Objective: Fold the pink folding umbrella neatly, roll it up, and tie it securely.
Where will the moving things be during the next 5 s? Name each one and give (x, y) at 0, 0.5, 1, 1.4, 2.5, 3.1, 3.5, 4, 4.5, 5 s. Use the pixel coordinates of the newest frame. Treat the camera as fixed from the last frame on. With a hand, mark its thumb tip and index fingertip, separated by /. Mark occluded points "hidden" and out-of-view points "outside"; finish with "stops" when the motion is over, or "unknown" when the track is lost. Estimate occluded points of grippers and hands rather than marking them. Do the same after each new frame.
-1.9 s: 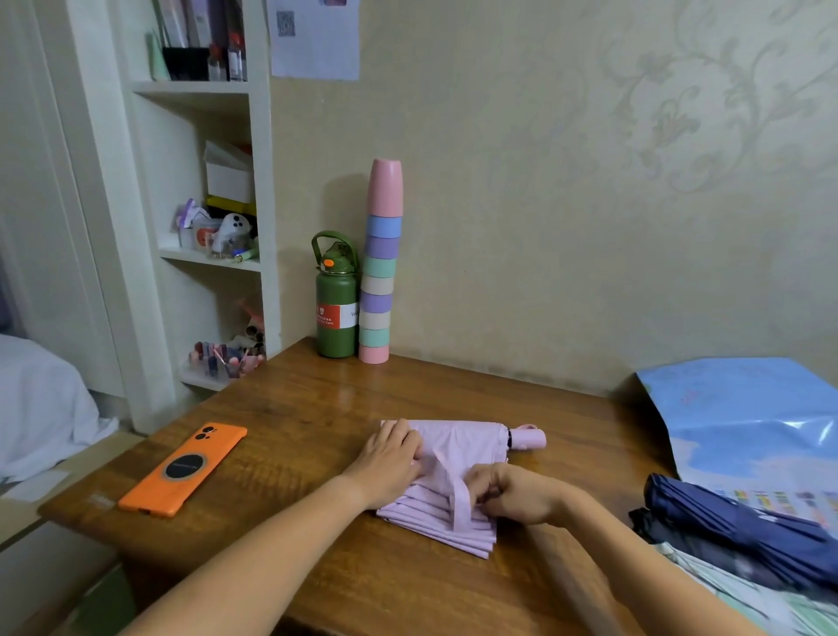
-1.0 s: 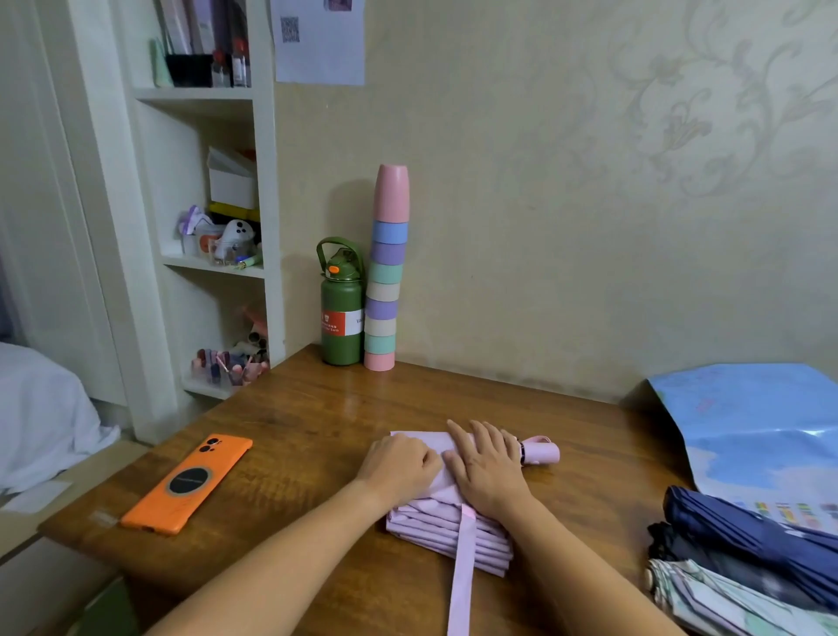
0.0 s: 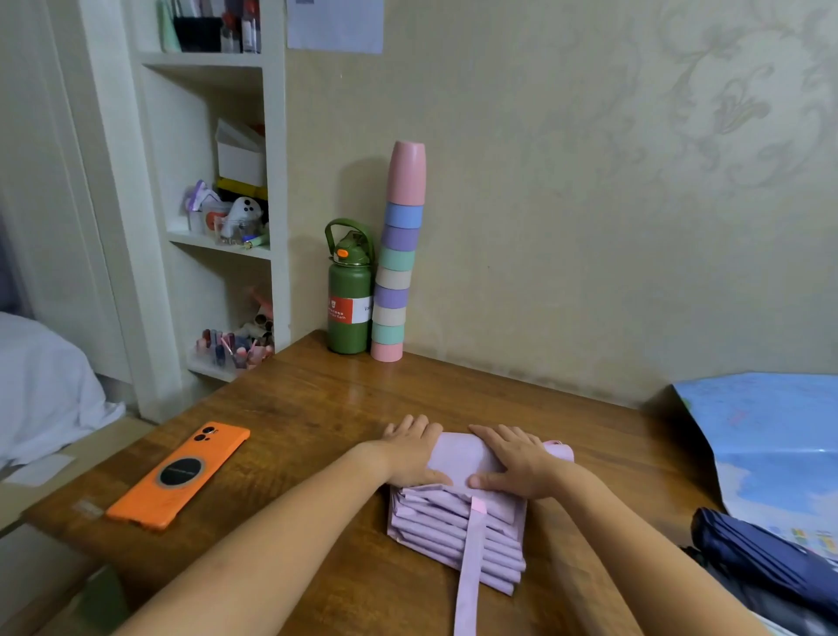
pink folding umbrella: (460, 488) (461, 502) (472, 517) (467, 505) (470, 478) (479, 482) (475, 486) (477, 472) (470, 482) (470, 486)
left hand: (450, 475)/(438, 429) (446, 486)/(430, 451) (451, 527)/(438, 475) (446, 517)/(438, 483) (430, 510)/(431, 485) (441, 497)/(439, 476) (432, 523)/(431, 493) (459, 489)/(446, 463) (433, 509)/(440, 465) (436, 504)/(439, 466)
right hand: (463, 477)/(470, 427) (478, 495)/(484, 467) (487, 505)/(508, 480) (498, 516)/(496, 455) (508, 478)/(508, 448) (509, 519)/(514, 482) (506, 496)/(512, 476) (490, 511)/(488, 451) (497, 515)/(506, 487) (487, 513)/(495, 484)

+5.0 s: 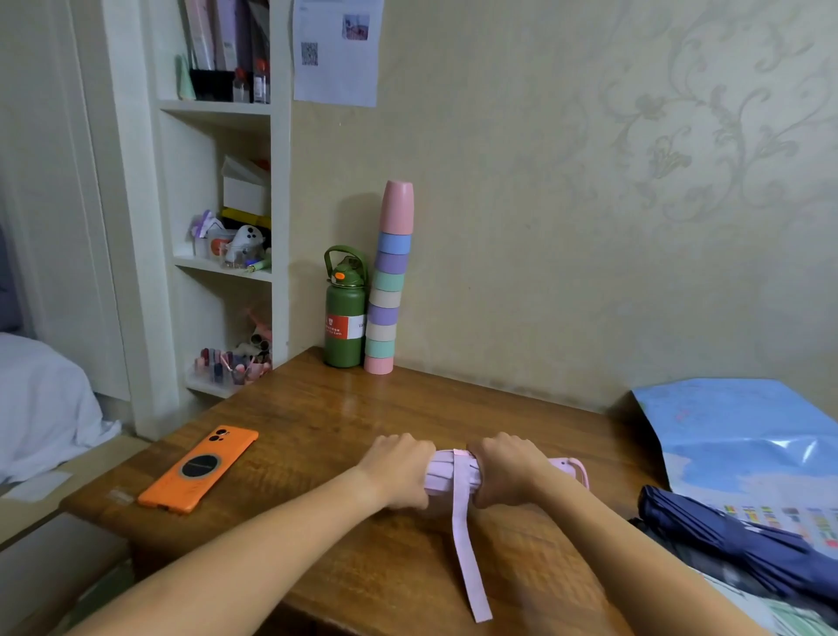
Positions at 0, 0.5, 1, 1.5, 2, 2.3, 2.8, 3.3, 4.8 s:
pink folding umbrella: (453, 472) (442, 422) (424, 427) (450, 435) (445, 433) (475, 477) (473, 481) (465, 475) (460, 486)
left hand: (425, 488)/(426, 456) (410, 455)/(400, 435) (414, 460)/(389, 449) (462, 452)/(438, 471) (432, 448)/(416, 414) (439, 465)/(430, 441) (445, 475)/(436, 448) (446, 480)/(432, 448) (452, 499)/(422, 472)
right hand: (467, 494)/(474, 470) (466, 430)/(456, 457) (451, 458)/(452, 485) (454, 463)/(450, 478) (495, 447)/(493, 448) (468, 421)/(473, 447) (456, 452)/(457, 439) (462, 414)/(460, 417) (434, 449)/(436, 448)

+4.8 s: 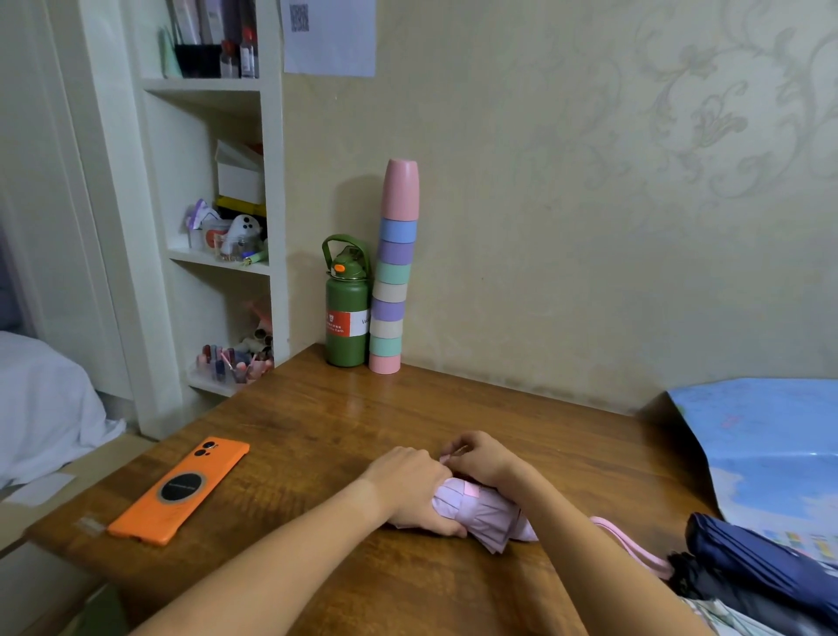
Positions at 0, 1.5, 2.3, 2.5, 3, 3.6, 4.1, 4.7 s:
pink folding umbrella: (474, 507) (478, 508) (468, 510) (468, 508) (462, 510) (451, 499) (446, 500) (515, 462)
left hand: (466, 526)/(430, 491) (471, 528)/(431, 497) (469, 530)/(431, 497) (468, 530)/(435, 498) (467, 530)/(429, 498) (436, 540)/(420, 504) (413, 505)/(417, 476) (474, 497)/(479, 444)
right hand: (444, 464)/(446, 462) (467, 471)/(466, 474) (471, 486)/(476, 493) (475, 481)/(475, 492) (455, 501)/(460, 489) (469, 515)/(467, 479) (462, 527)/(464, 491) (540, 494)/(541, 454)

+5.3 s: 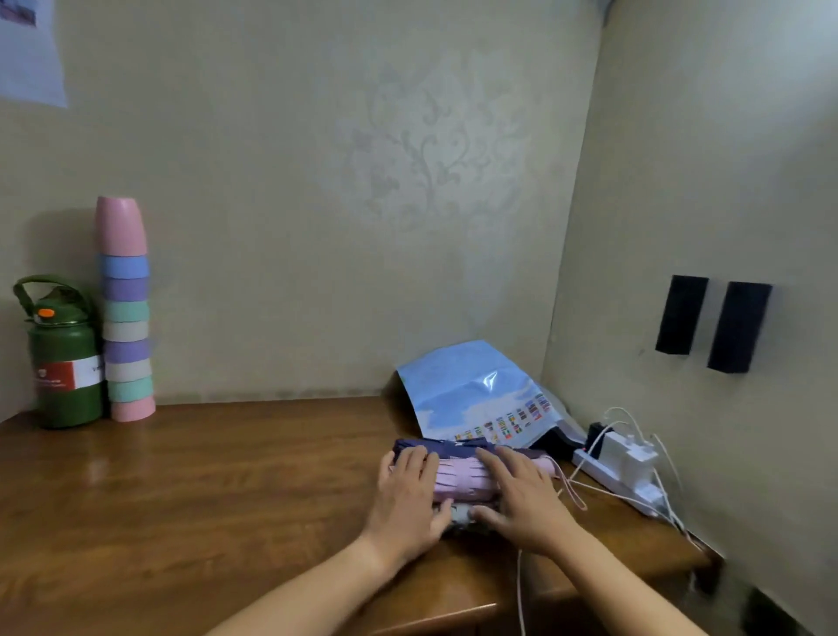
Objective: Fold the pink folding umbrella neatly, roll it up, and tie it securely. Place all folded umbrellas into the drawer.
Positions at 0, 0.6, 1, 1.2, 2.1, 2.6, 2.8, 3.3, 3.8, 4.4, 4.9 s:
pink folding umbrella: (461, 477) (446, 470) (456, 470) (456, 470) (456, 470) (456, 470) (456, 470) (456, 470) (456, 470) (447, 470) (443, 459)
left hand: (448, 518)/(433, 480) (491, 517)/(481, 462) (514, 628)/(552, 549) outside/(538, 567) (476, 623)/(521, 570) (471, 628)/(517, 575) (474, 633)/(514, 576) (480, 628)/(512, 583) (456, 562)/(472, 538) (450, 533)/(455, 508) (450, 541)/(455, 506)
right hand: (471, 506)/(477, 447) (575, 555)/(582, 550) outside outside/(575, 622) outside outside outside (579, 614)/outside (457, 485)/(457, 429) (456, 490)/(465, 453) (448, 484)/(462, 435)

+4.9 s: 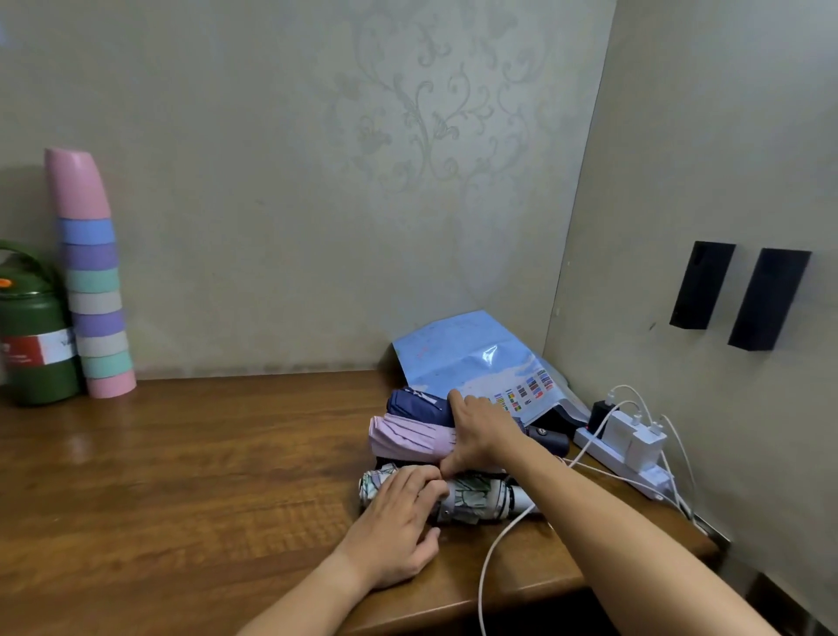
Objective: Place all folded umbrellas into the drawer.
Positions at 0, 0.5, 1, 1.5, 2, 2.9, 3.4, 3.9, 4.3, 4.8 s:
pink folding umbrella: (435, 442) (456, 425) (568, 516) outside outside outside stops
navy folded umbrella: (443, 412) (468, 392) (571, 462) outside (565, 627) outside stops
green and white patterned umbrella: (454, 496) (454, 496) (454, 496) (454, 496) (468, 489) (453, 534) (431, 514) (592, 573) outside outside
black folded umbrella: hidden (430, 465) (430, 465) (430, 465) (475, 460) (464, 489) (431, 462) (593, 504) outside outside
left hand: (441, 529)/(448, 492) outside/(524, 560) (468, 628)/(499, 548) (507, 539)/(518, 509) (477, 518)/(470, 434) (426, 576)/(451, 465) (400, 533)/(431, 443) (427, 497)/(427, 429) (483, 506)/(487, 445) (473, 482)/(474, 446)
right hand: (440, 468)/(457, 415) (456, 451)/(485, 396) (556, 529)/(589, 472) outside outside/(583, 610) (627, 557)/(631, 557) (441, 543)/(443, 433) (590, 594)/(625, 521) outside outside

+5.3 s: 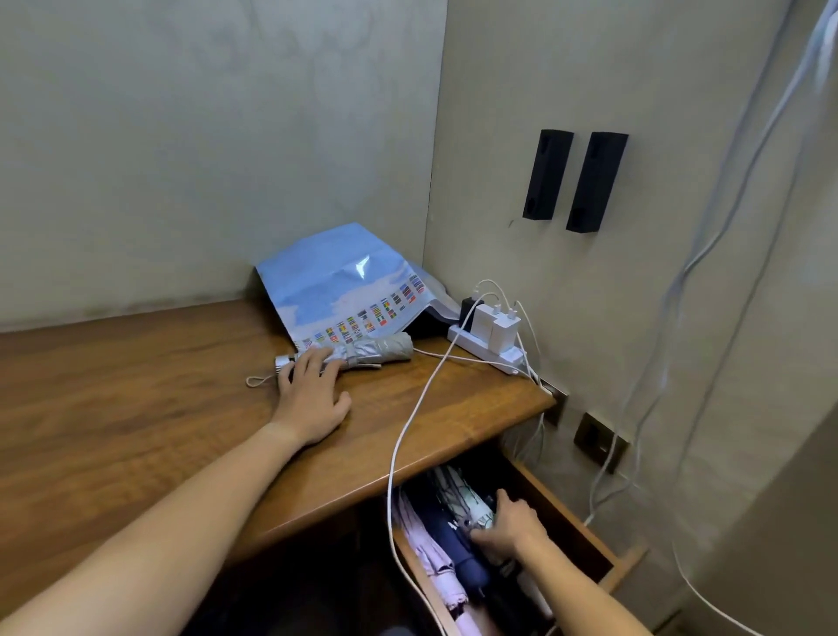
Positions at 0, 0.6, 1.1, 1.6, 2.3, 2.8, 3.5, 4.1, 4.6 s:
green and white patterned umbrella: (474, 518) (469, 527) (474, 533) outside outside outside hidden hidden hidden
black folded umbrella: (498, 505) (525, 552) (525, 552) (525, 552) (525, 552) (525, 552) (525, 552) (525, 552) hidden
silver folded umbrella: (351, 354) (357, 368) (352, 393) (401, 437) (527, 551) (480, 545) (475, 551) (475, 551) hidden
wooden drawer: (511, 557) (511, 557) (511, 557) (511, 557) (511, 557) (511, 557) (511, 557) (495, 544) (456, 495)
left hand: (344, 394)/(342, 367) (341, 398)/(332, 374) (346, 402)/(335, 376) (384, 425)/(367, 405) (369, 447)/(385, 412) (402, 441)/(408, 414) (405, 456)/(403, 418) (349, 475)/(402, 422) (384, 486)/(395, 434)
right hand: (466, 530)/(499, 494) (444, 511)/(478, 491) (461, 529)/(483, 502) (478, 407)/(482, 382) (530, 555)/(525, 522) (488, 555)/(477, 554) (511, 564)/(502, 529) (563, 534)/(622, 517) (476, 472)/(520, 477)

